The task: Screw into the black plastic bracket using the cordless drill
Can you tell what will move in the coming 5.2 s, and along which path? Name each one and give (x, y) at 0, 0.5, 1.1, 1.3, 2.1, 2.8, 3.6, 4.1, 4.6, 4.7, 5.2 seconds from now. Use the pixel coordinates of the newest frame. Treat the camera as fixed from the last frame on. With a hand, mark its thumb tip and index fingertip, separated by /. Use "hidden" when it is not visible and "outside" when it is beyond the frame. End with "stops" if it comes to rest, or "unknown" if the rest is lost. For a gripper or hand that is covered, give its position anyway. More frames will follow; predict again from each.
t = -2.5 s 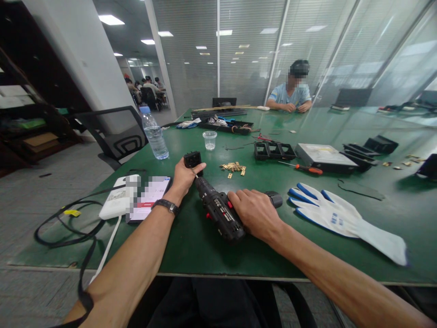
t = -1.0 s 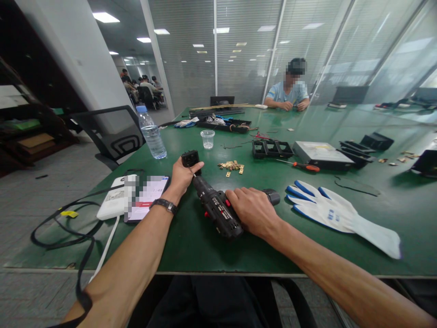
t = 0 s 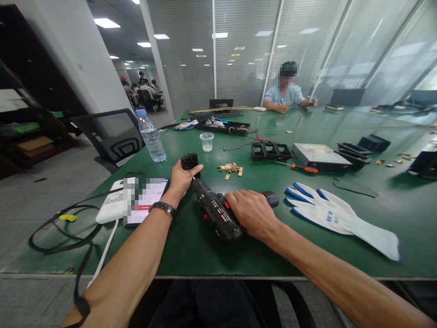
right hand: (233, 206)/(230, 204) (233, 206)/(230, 203) (233, 206)/(230, 203) (233, 206)/(230, 204) (233, 206)/(230, 203) (234, 207)/(230, 203) (230, 209)/(219, 191) stops

